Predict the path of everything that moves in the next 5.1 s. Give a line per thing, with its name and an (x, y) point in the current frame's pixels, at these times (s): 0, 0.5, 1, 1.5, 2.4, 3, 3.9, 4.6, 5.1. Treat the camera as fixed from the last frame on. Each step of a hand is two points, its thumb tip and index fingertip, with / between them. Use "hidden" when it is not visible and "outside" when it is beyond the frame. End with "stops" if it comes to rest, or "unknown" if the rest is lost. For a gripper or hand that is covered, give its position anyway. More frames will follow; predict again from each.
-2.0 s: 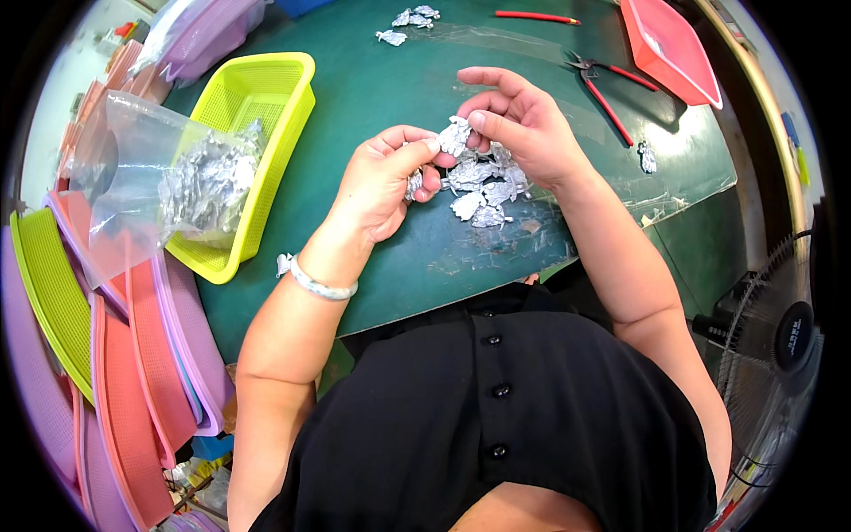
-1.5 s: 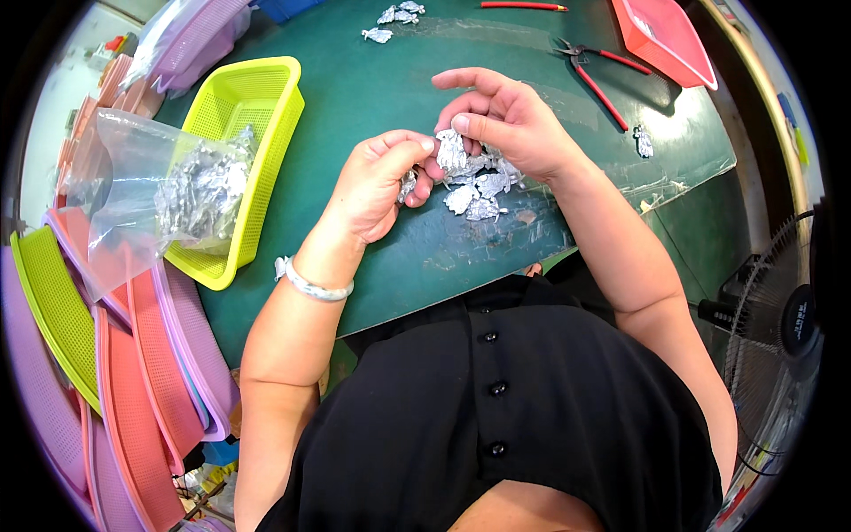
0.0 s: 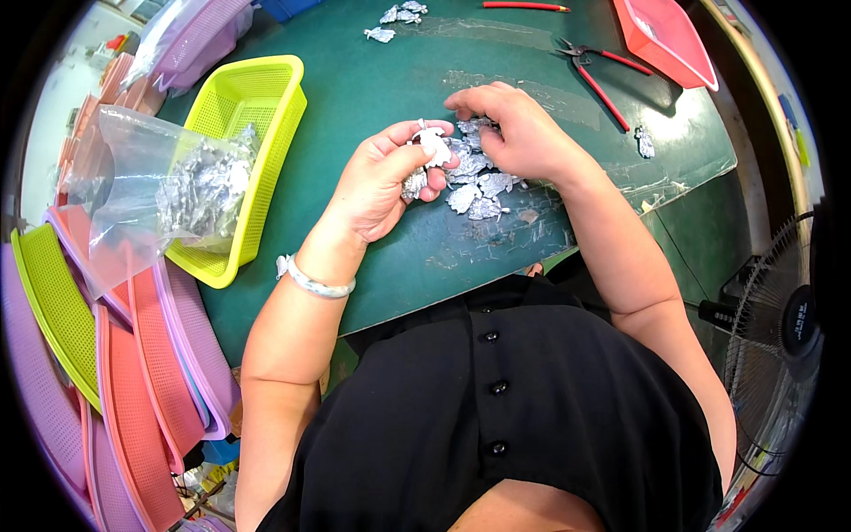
handful of silver metal figurines: (414, 184) (411, 181) (411, 189) (418, 194) (431, 198) (422, 189) (422, 201) (415, 182) (421, 199)
silver metal figurine: (469, 129) (469, 132) (449, 134) (454, 138) (455, 145) (440, 146) (459, 154) hidden hidden
silver metal figurine: hidden hidden hidden hidden hidden hidden hidden (487, 138) (452, 143)
left hand: (434, 142)/(450, 129) (422, 142)/(433, 138) (429, 140)/(439, 145) (439, 148)/(441, 149) (451, 147)/(461, 155) (426, 136)/(458, 147) (446, 151)/(458, 158) (416, 126)/(432, 144) (441, 138)/(457, 157)
right hand: (488, 125)/(454, 99) (478, 124)/(450, 96) (467, 128)/(441, 91) (468, 113)/(446, 78) (459, 126)/(440, 91) (460, 124)/(441, 96) (462, 126)/(440, 100) (486, 140)/(453, 108) (465, 141)/(438, 93)

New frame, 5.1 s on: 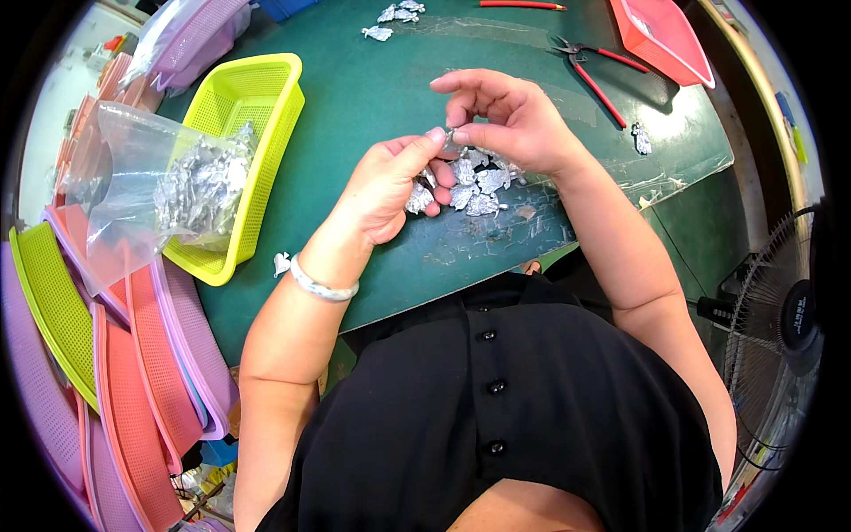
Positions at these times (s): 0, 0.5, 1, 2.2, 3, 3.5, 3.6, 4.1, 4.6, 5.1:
handful of silver metal figurines: (419, 196) (416, 186) (420, 191) (427, 196) (387, 160) (376, 147) (375, 147) (377, 149) (384, 152) (385, 154)
left hand: (439, 135)/(454, 154) (437, 147)/(434, 134) (440, 148)/(445, 138) (446, 147)/(451, 152) (393, 123)/(402, 130) (388, 109)/(399, 119) (387, 109)/(398, 118) (388, 112)/(399, 123) (398, 115)/(407, 122) (397, 119)/(406, 119)
right hand: (462, 138)/(435, 90) (463, 124)/(440, 78) (461, 117)/(442, 87) (464, 125)/(434, 90) (677, 326)/(687, 303) (662, 341)/(669, 322) (661, 342)/(668, 323) (657, 336)/(663, 318) (654, 326)/(659, 309) (646, 316)/(650, 297)

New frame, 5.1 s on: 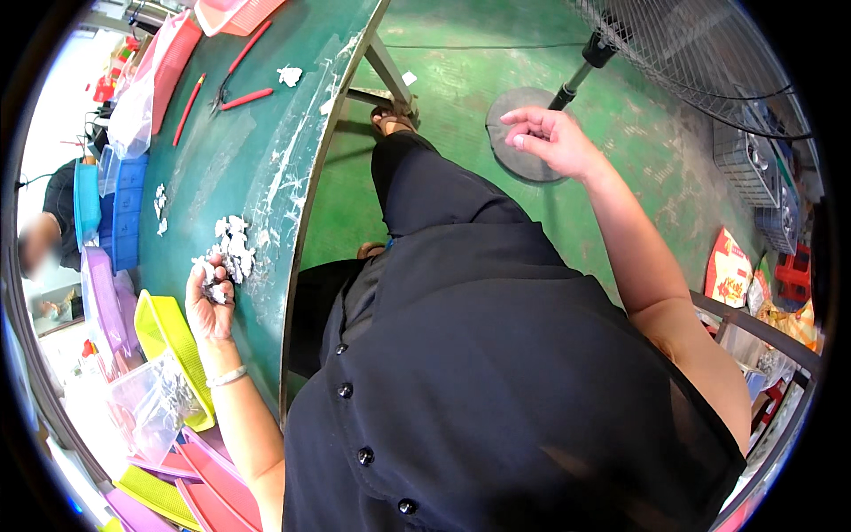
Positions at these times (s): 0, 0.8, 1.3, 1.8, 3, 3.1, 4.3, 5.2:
handful of silver metal figurines: (214, 286) (216, 285) (208, 291) (218, 302) (204, 299) (205, 299) hidden (210, 304)
left hand: (196, 267)/(204, 258) (204, 276)/(201, 251) (186, 278)/(180, 267) (192, 280)/(196, 274) (180, 278)/(195, 259) (181, 279)/(196, 259) unknown
right hand: (515, 141)/(502, 121) (453, 123)/(436, 105) (259, 203)/(229, 192) (260, 194)/(233, 191) (174, 264)/(177, 265) (174, 264)/(176, 265) (175, 261)/(176, 260) (181, 264)/(171, 268)

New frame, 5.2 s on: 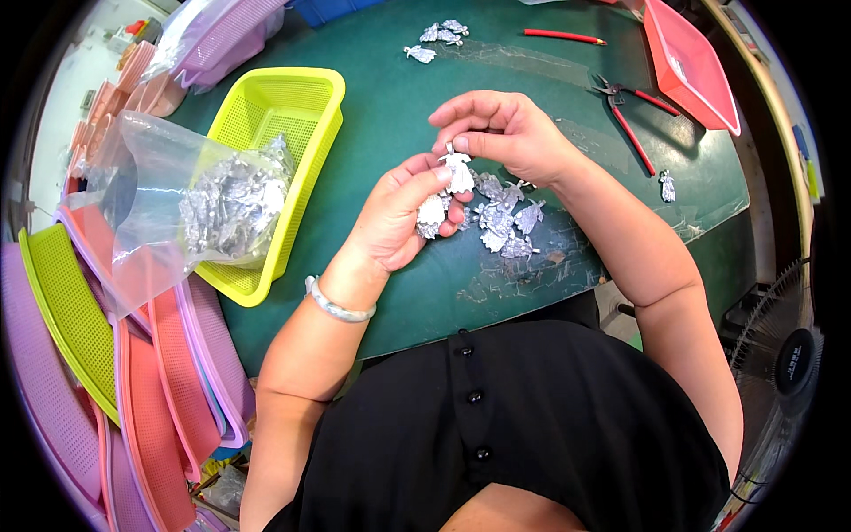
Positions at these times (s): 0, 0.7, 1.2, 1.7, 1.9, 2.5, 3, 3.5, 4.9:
silver metal figurine: hidden (514, 165) (464, 171) (466, 172) (467, 173) (469, 175) (463, 170) (452, 169) hidden
left hand: (445, 166)/(452, 172) (428, 163)/(444, 162) (438, 161)/(457, 161) (442, 170)/(463, 166) (442, 173)/(461, 168) (447, 173)/(473, 182) (448, 173)/(467, 169) (447, 174)/(456, 172) (441, 176)/(459, 175)
right hand: (459, 143)/(434, 122) (534, 169)/(509, 142) (496, 156)/(461, 134) (490, 150)/(454, 123) (487, 151)/(452, 125) (488, 150)/(452, 123) (484, 148)/(452, 115) (484, 150)/(448, 114) (481, 142)/(452, 114)

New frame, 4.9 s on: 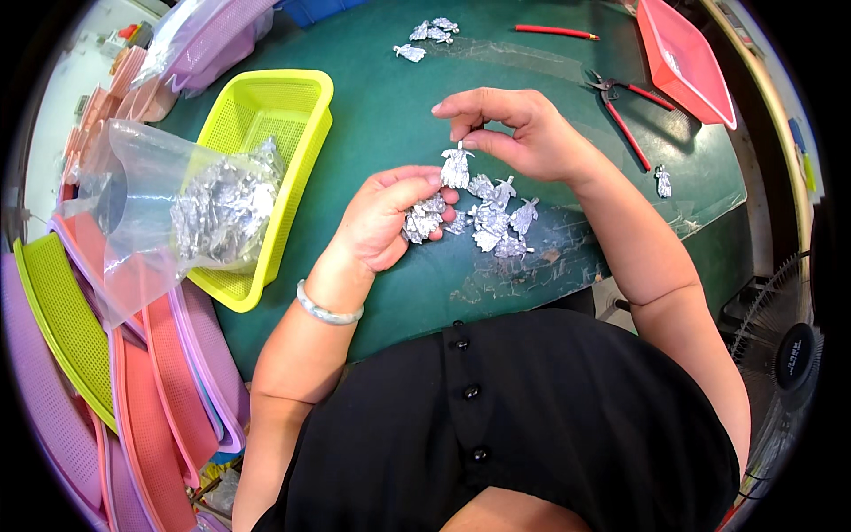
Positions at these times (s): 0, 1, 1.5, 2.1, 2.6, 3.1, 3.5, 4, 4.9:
handful of silver metal figurines: (423, 218) (435, 219) (429, 219) (407, 201) (432, 226) (434, 225) (435, 224) (437, 223) (425, 222)
silver metal figurine: (481, 188) (481, 188) (481, 188) (469, 162) (464, 177) (462, 174) (463, 174) (459, 177) (438, 177)
left hand: (431, 175)/(450, 175) (450, 178)/(458, 168) (411, 150)/(461, 173) (411, 160)/(424, 151) (438, 175)/(465, 186) (440, 177)/(462, 186) (441, 177)/(463, 186) (446, 173)/(465, 175) (423, 171)/(464, 165)
right hand: (471, 140)/(441, 112) (459, 153)/(430, 125) (465, 141)/(435, 112) (494, 152)/(452, 127) (480, 151)/(441, 132) (474, 146)/(441, 127) (474, 146)/(441, 127) (472, 149)/(438, 120) (522, 179)/(477, 155)

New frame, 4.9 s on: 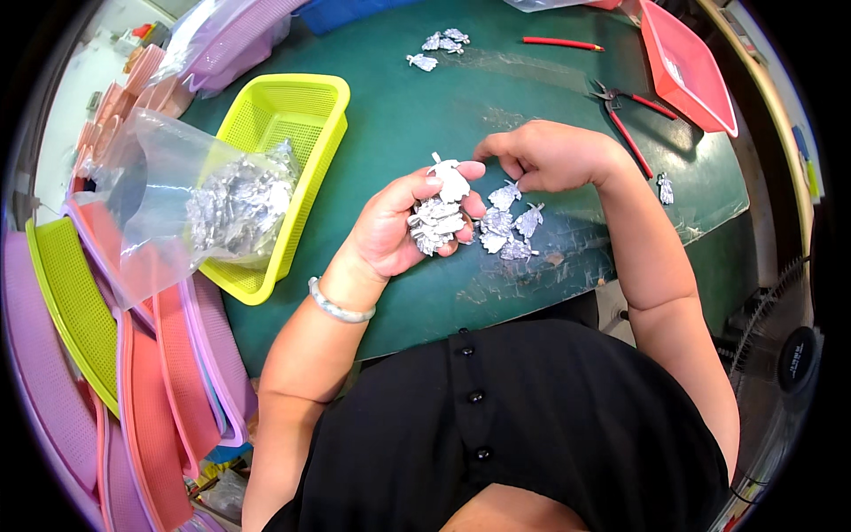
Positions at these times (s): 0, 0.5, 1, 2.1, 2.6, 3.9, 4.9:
handful of silver metal figurines: (435, 223) (328, 204) (118, 174) hidden hidden hidden hidden
silver metal figurine: (448, 180) (290, 130) hidden hidden hidden hidden hidden
silver metal figurine: (504, 196) (498, 191) (499, 189) (475, 156) (464, 154) (459, 163) (435, 200)
silver metal figurine: (497, 221) (497, 221) (497, 221) (497, 221) (497, 221) (497, 221) (471, 158)
left hand: (434, 174)/(473, 170) (305, 126)/(349, 111) (133, 178)/(131, 184) (453, 163)/(467, 148) (446, 164)/(458, 146) (437, 161)/(464, 156) (445, 162)/(466, 173)
right hand: (528, 185)/(485, 162) (528, 178)/(490, 163) (528, 175)/(492, 160) (489, 136)/(465, 111) (481, 135)/(459, 110) (477, 145)/(448, 117) (471, 137)/(462, 132)

